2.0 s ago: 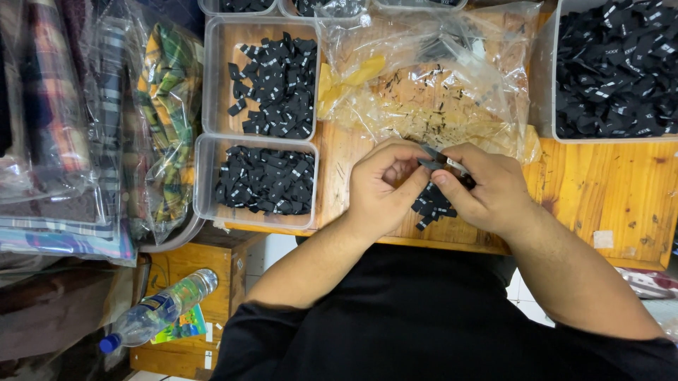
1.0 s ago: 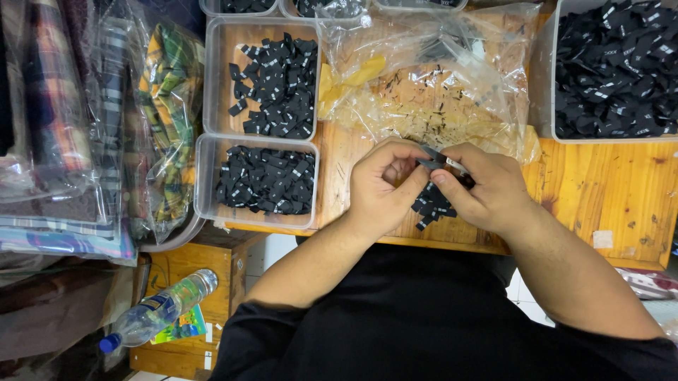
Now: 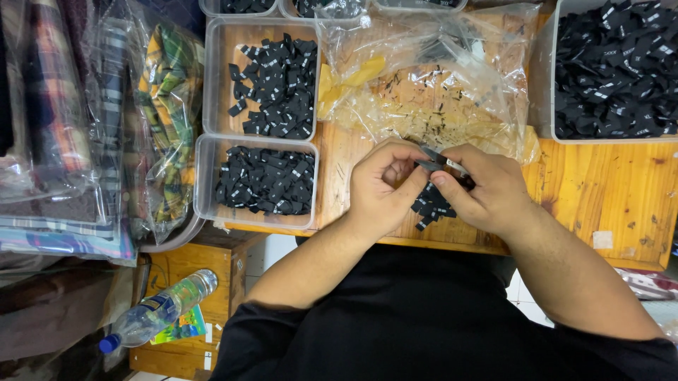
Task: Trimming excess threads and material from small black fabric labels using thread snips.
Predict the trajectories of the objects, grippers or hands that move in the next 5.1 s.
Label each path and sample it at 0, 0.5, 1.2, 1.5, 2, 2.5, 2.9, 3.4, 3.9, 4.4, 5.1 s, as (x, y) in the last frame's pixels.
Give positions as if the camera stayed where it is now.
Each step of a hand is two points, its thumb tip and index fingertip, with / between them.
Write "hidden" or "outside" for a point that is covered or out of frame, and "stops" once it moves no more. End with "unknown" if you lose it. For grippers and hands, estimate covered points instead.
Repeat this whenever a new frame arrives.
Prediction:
black and silver thread snips: (450, 165) (450, 163) (450, 164) (450, 164) (449, 163) (448, 163) (448, 164) (449, 165) (449, 164) (457, 164) (467, 156)
small black fabric label: (430, 165) (430, 164) (430, 165) (430, 165) (430, 167) (429, 167) (430, 168) (430, 169) (433, 168) (435, 164) (420, 150)
left hand: (428, 164)/(426, 155) (431, 164)/(429, 155) (431, 165)/(429, 156) (431, 165)/(429, 156) (430, 166)/(430, 155) (432, 168)/(432, 159) (431, 169)/(432, 160) (429, 169)/(432, 160) (434, 169)/(434, 166) (429, 164)/(428, 159) (414, 150)/(415, 146)
right hand: (438, 166)/(439, 162) (438, 165)/(439, 161) (439, 167)/(440, 163) (437, 167)/(440, 161) (436, 166)/(438, 160) (435, 169)/(438, 162) (435, 169)/(438, 162) (438, 172)/(442, 164) (443, 170)/(445, 163) (447, 167)/(447, 160) (457, 152)/(453, 150)

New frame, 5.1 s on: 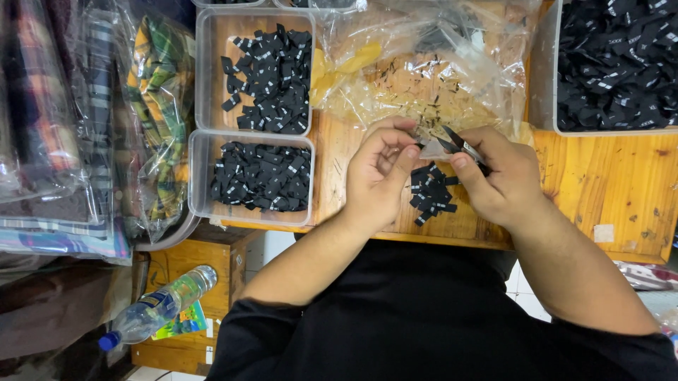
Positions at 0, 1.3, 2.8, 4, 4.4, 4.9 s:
black and silver thread snips: (466, 150) (448, 160) (448, 160) (449, 162) (451, 156) (462, 134)
small black fabric label: (418, 145) (413, 151) (415, 151) (428, 158) (417, 150) (414, 146)
left hand: (412, 145)/(413, 141) (409, 156)/(413, 146) (409, 152)/(412, 146) (416, 160)/(416, 151) (405, 149)/(419, 141) (410, 155)/(419, 135)
right hand: (457, 147)/(452, 144) (442, 159)/(439, 166) (445, 158)/(439, 165) (440, 161)/(440, 170) (448, 152)/(439, 161) (471, 139)/(460, 120)

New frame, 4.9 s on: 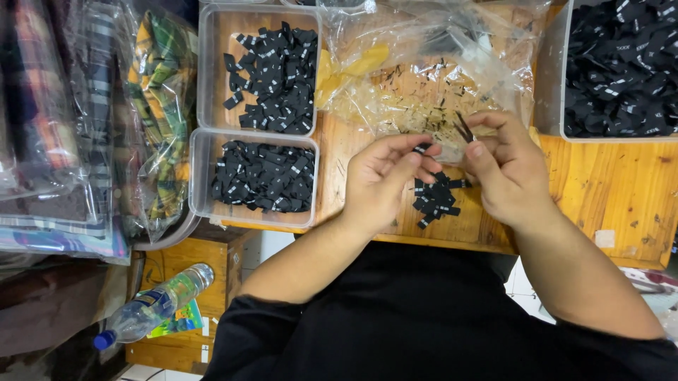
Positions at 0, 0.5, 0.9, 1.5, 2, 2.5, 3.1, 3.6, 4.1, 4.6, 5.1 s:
black and silver thread snips: (469, 137) (467, 153) (467, 155) (466, 154) (468, 151) (455, 162) (461, 165) (460, 166) (461, 166) stops
small black fabric label: (422, 148) (431, 166) (419, 167) (365, 149) (318, 133) (382, 168) (420, 149) (425, 150) (428, 150) stops
left hand: (417, 157)/(426, 137) (424, 166)/(431, 160) (410, 165)/(421, 157) (360, 159)/(358, 125) (309, 143)/(305, 110) (380, 169)/(383, 162) (413, 151)/(422, 144) (419, 154)/(426, 150) (422, 154)/(427, 149) stops
right hand: (479, 142)/(467, 122) (456, 154)/(464, 130) (452, 153)/(472, 120) (459, 157)/(468, 119) (455, 157)/(465, 119) (449, 172)/(454, 146) (454, 165)/(453, 148) (453, 169)/(455, 153) (454, 168)/(458, 155) (455, 167)/(458, 154) (460, 162)/(463, 152)

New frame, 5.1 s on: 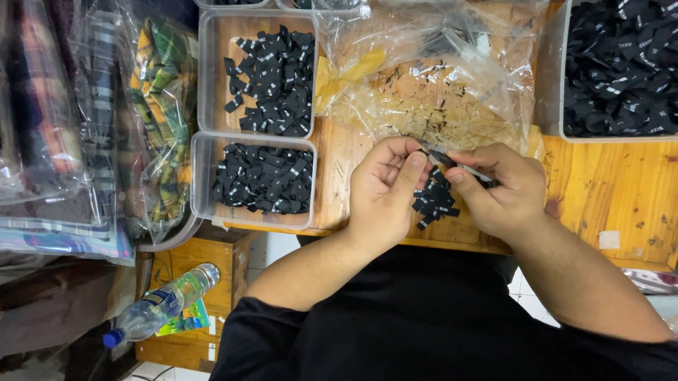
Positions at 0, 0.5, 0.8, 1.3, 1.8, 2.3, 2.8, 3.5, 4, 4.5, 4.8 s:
black and silver thread snips: (462, 168) (460, 167) (461, 168) (465, 167) (461, 169) (460, 170) (463, 169) (461, 171) (480, 160) stops
left hand: (419, 155)/(422, 150) (419, 156)/(427, 153) (423, 157)/(431, 154) (424, 157)/(430, 153) (423, 161)/(425, 154) (423, 162)/(426, 158) (418, 163)/(423, 157) (424, 163)/(428, 160) (380, 168)/(388, 155) (270, 137)/(275, 107) (385, 205)/(400, 195)
right hand: (456, 164)/(459, 154) (451, 169)/(455, 153) (453, 168)/(457, 153) (457, 166)/(459, 152) (450, 170)/(453, 157) (451, 169)/(454, 156) (455, 168)/(458, 155) (450, 171)/(454, 158) (467, 166)/(481, 142) (461, 169)/(477, 140) (459, 166)/(476, 137)

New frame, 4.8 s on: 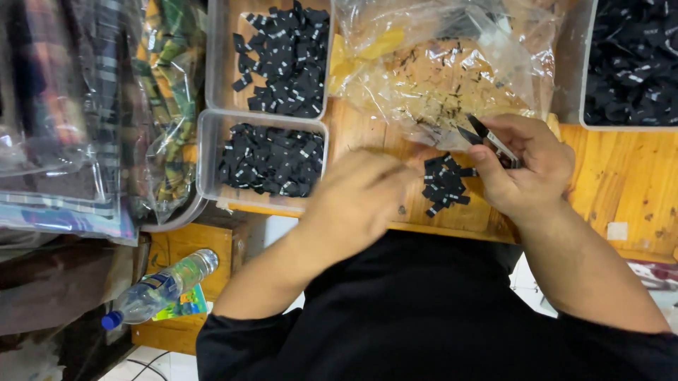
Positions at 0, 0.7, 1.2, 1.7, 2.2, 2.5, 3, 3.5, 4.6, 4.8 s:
black and silver thread snips: (492, 143) (487, 145) (481, 140) (483, 139) (508, 106) (485, 125) (503, 129) (498, 124) stops
small black fabric label: hidden hidden (433, 168) (424, 170) (471, 113) (452, 99) (453, 109) (467, 117) (462, 121) (462, 122)
left hand: (401, 186)/(416, 177) (426, 165)/(432, 159) (429, 166)/(439, 159) (416, 174)/(432, 162) (466, 109)/(476, 103) (450, 102)/(446, 73) (443, 103)/(455, 95) (468, 99)/(480, 97) (456, 116)/(457, 106) (458, 117)/(458, 108)
right hand: (474, 149)/(492, 120) (466, 151)/(485, 124) (468, 138)/(478, 115) (468, 139)/(478, 114) (498, 108)/(503, 84) (479, 131)/(488, 97) (470, 125)/(476, 100) (469, 131)/(469, 122) (473, 123)/(468, 115) (472, 123)/(470, 117)

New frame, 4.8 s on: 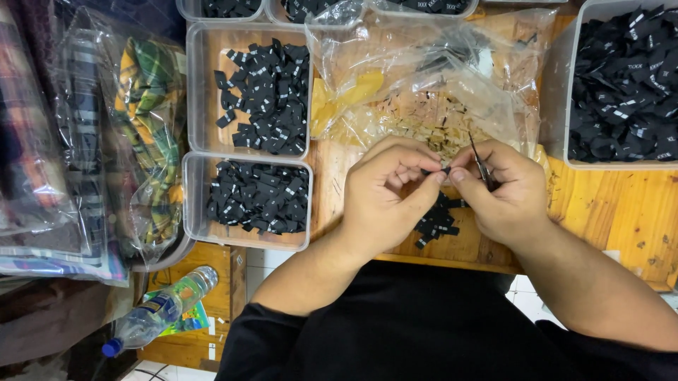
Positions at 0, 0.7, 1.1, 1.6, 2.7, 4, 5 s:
black and silver thread snips: (480, 165) (473, 161) (452, 163) (448, 174) stops
small black fabric label: (444, 170) (448, 169) (425, 156) (428, 161) stops
left hand: (438, 171)/(438, 164) (440, 171)/(442, 167) (418, 158)/(421, 153) (421, 159)/(426, 155) (419, 161)/(423, 153) (422, 162)/(426, 160) (424, 163)/(426, 162)
right hand: (457, 166)/(454, 160) (462, 164)/(454, 163) (457, 173)/(434, 178) (447, 178)/(432, 182) (449, 176)/(436, 187) stops

